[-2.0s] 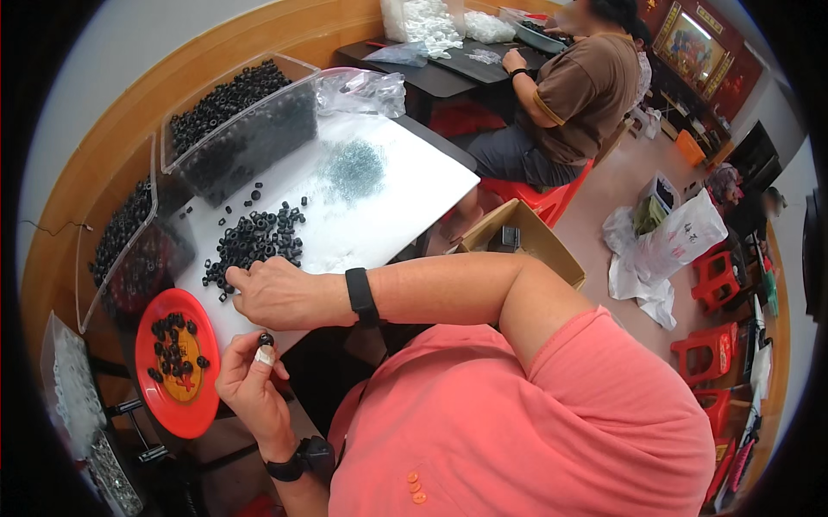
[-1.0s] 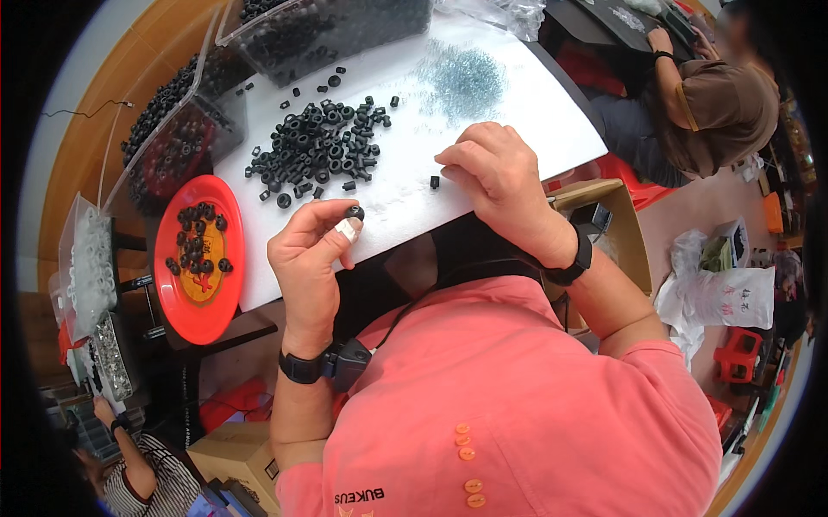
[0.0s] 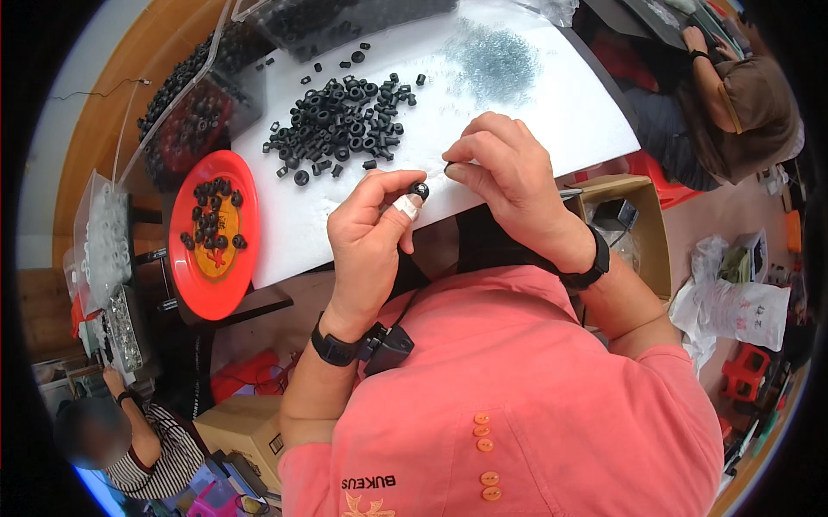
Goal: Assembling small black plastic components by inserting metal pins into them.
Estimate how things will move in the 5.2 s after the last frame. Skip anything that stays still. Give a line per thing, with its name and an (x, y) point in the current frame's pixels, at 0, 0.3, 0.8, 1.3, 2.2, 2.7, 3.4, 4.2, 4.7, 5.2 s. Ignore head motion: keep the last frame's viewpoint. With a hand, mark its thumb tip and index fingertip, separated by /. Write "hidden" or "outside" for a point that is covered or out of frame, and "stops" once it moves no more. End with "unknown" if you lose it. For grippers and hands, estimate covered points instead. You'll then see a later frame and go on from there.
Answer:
round black plastic cap: (419, 191) (419, 190) (415, 193) (417, 194) (422, 197) (421, 206) (445, 182) hidden hidden hidden
small black plastic plug: (448, 169) (421, 177) (415, 182) (417, 180) (423, 190) hidden hidden hidden hidden hidden
right hand: (457, 171)/(460, 160) (428, 179)/(436, 170) (423, 175)/(429, 173) (430, 178)/(421, 171) (424, 210)/(430, 194) (419, 214)/(435, 199) (441, 194)/(454, 172) (442, 176)/(444, 172) (444, 176)/(449, 171) (471, 165)/(477, 163)

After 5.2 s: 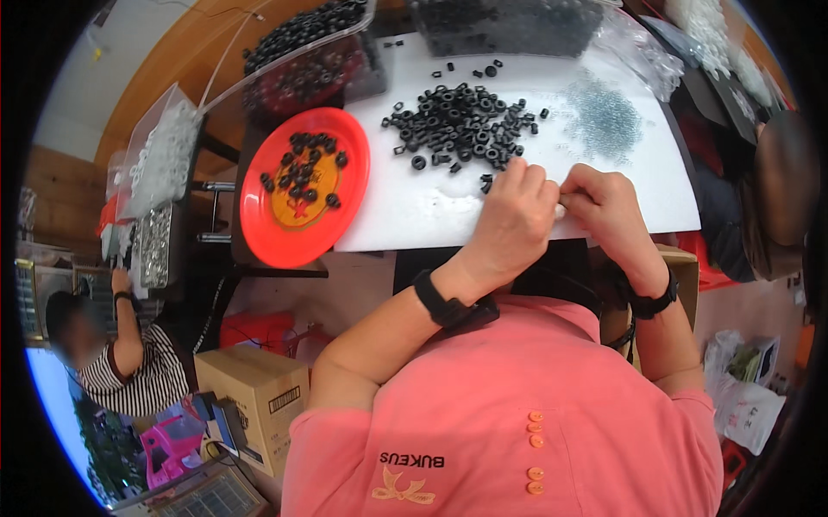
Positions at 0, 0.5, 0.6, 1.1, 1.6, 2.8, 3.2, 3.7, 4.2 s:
round black plastic cap: hidden hidden hidden hidden hidden (489, 185) (490, 181) (507, 193) (526, 207)
small metal spring: hidden hidden hidden hidden hidden hidden (558, 196) (528, 192) (530, 205)
left hand: (551, 206)/(552, 197) (325, 179)/(322, 151) (414, 184)/(418, 150) (461, 187)/(471, 179) (469, 157)/(477, 147) (472, 187)/(484, 176) (470, 190)/(489, 171) (511, 205)/(520, 190) (521, 211)/(529, 199)
right hand: (560, 199)/(565, 199) (582, 216)/(582, 209) (591, 186)/(592, 180) (565, 160)/(564, 160) (567, 185)/(569, 184) (570, 192)/(579, 188) (562, 202)/(570, 196) (533, 193)/(541, 188) (557, 188)/(557, 178)

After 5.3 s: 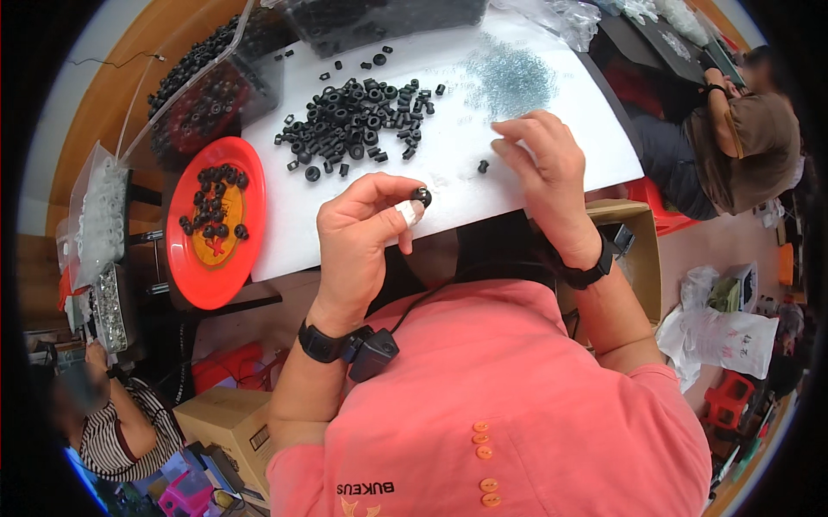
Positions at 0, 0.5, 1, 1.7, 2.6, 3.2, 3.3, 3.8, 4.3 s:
small black plastic plug: (483, 165) (480, 165) (477, 162) (480, 151) (438, 190) stops
right hand: (499, 145)/(501, 134) (491, 163)/(494, 156) (485, 169)/(488, 162) (484, 155)/(487, 147) (447, 193)/(451, 188) (448, 197)/(446, 187) (443, 200)/(452, 188) stops

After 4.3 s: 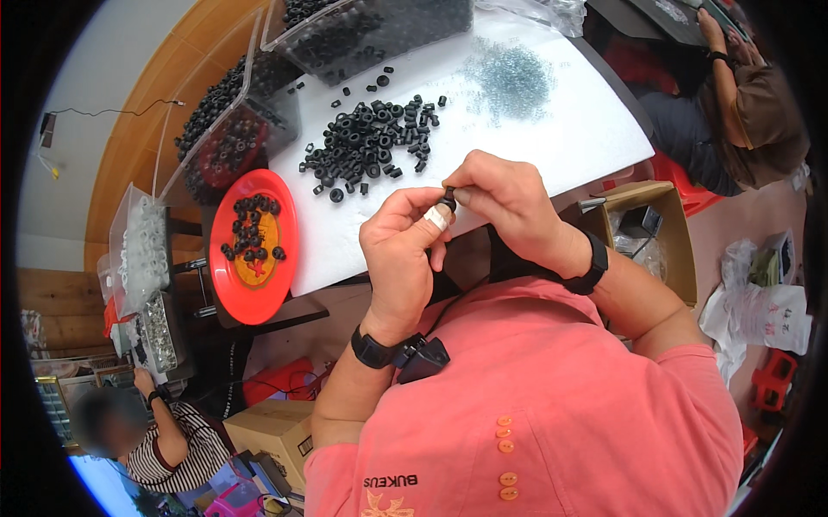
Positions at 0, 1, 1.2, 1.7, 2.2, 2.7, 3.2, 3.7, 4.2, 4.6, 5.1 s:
round black plastic cap: (446, 204) (452, 212) (451, 213) (368, 214) hidden hidden hidden hidden hidden hidden hidden
pile of black plastic parts: (369, 141) (369, 141) (369, 141) (369, 141) (369, 141) (369, 141) (369, 141) (369, 141) (384, 138) stops
left hand: (442, 207)/(443, 191) (448, 215)/(457, 210) (445, 213)/(455, 213) (357, 227)/(370, 221) (419, 184)/(417, 138) (462, 174)/(473, 145) (466, 149)/(471, 144) (448, 174)/(451, 167) (393, 133)/(350, 108) (434, 163)/(404, 108) (424, 215)/(413, 155)
right hand: (457, 209)/(464, 196) (458, 214)/(473, 201) (451, 223)/(466, 210) (459, 227)/(461, 192) (528, 131)/(525, 116) (512, 150)/(517, 141) (508, 149)/(505, 134) (460, 176)/(455, 165) (455, 180)/(458, 171) (460, 180)/(458, 173) (464, 181)/(466, 174)

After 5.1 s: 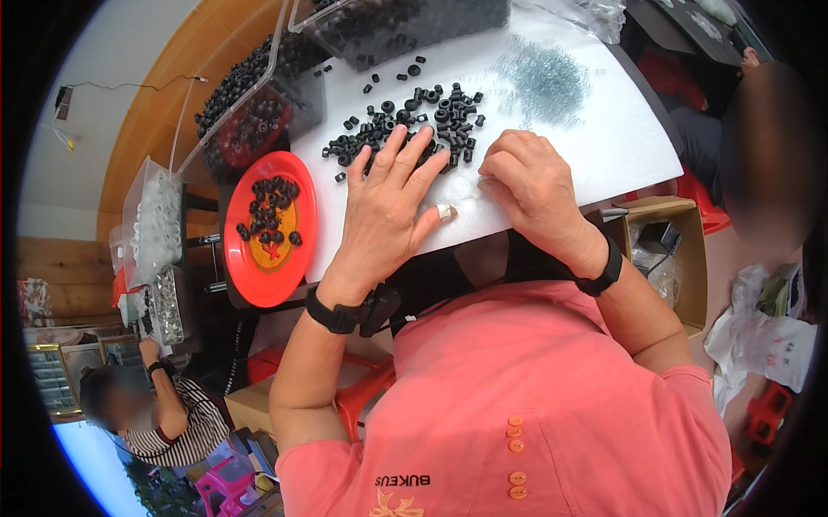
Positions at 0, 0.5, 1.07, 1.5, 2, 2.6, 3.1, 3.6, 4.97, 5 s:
round black plastic cap: hidden hidden hidden (450, 197) (473, 202) (483, 203) (467, 206) (463, 210) (478, 193) (479, 193)
small black plastic plug: hidden hidden hidden hidden hidden hidden hidden (494, 152) (496, 174) (492, 176)
small metal spring: (483, 178) (485, 178) (479, 180) (481, 178) (487, 196) (492, 197) hidden hidden hidden hidden
left hand: (447, 211)/(441, 150) (415, 186)/(384, 131) (406, 161)/(415, 145) (439, 207)/(450, 189) (463, 213)/(470, 195) (475, 206)/(489, 185) (459, 210)/(468, 193) (456, 214)/(465, 198) (468, 197)/(479, 182) (468, 196)/(479, 182)
right hand: (491, 181)/(494, 174) (491, 181)/(495, 176) (490, 184)/(494, 178) (492, 181)/(493, 175) (497, 202)/(501, 195) (498, 203)/(499, 194) (498, 180)/(497, 172) (510, 152)/(503, 148) (503, 177)/(504, 167) (502, 178)/(501, 168)

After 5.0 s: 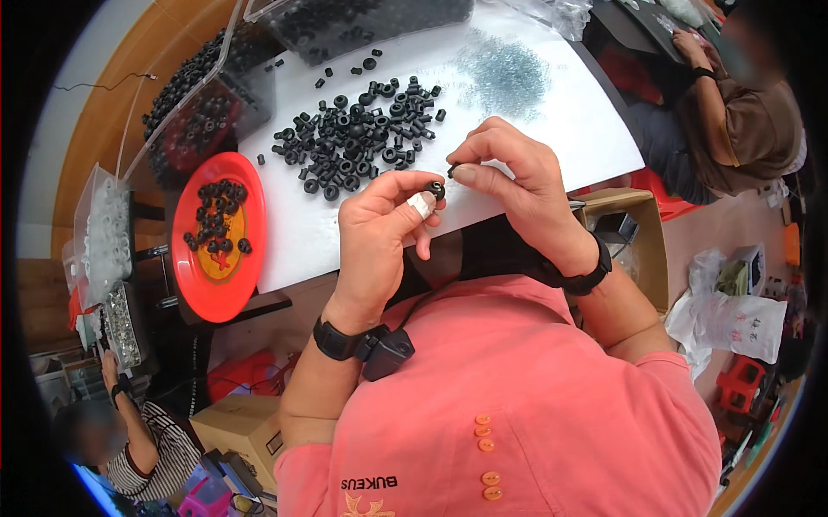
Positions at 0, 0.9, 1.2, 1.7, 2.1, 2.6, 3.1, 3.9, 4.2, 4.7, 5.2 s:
round black plastic cap: (436, 190) (432, 199) (434, 198) (429, 197) (437, 201) (440, 212) hidden hidden hidden hidden hidden
small black plastic plug: (452, 172) (438, 187) (440, 188) (432, 189) (441, 194) hidden hidden hidden hidden hidden hidden
small metal spring: hidden hidden hidden hidden hidden hidden hidden hidden (488, 126) (476, 133) (472, 133)
left hand: (426, 194)/(436, 178) (429, 199)/(431, 183) (426, 199)/(428, 183) (419, 197)/(424, 183) (427, 197)/(435, 185) (434, 204)/(445, 205) (226, 224)/(230, 211) (470, 122)/(467, 116) (473, 136)/(477, 127) (473, 152)/(473, 142) (486, 161)/(485, 152)
right hand: (462, 173)/(461, 163) (448, 190)/(450, 183) (451, 187)/(454, 182) (439, 201)/(444, 188) (442, 212)/(452, 198) (439, 217)/(453, 208) (511, 157)/(520, 147) (524, 130)/(528, 127) (507, 128)/(508, 126) (494, 133)/(483, 124) (490, 138)/(477, 129)

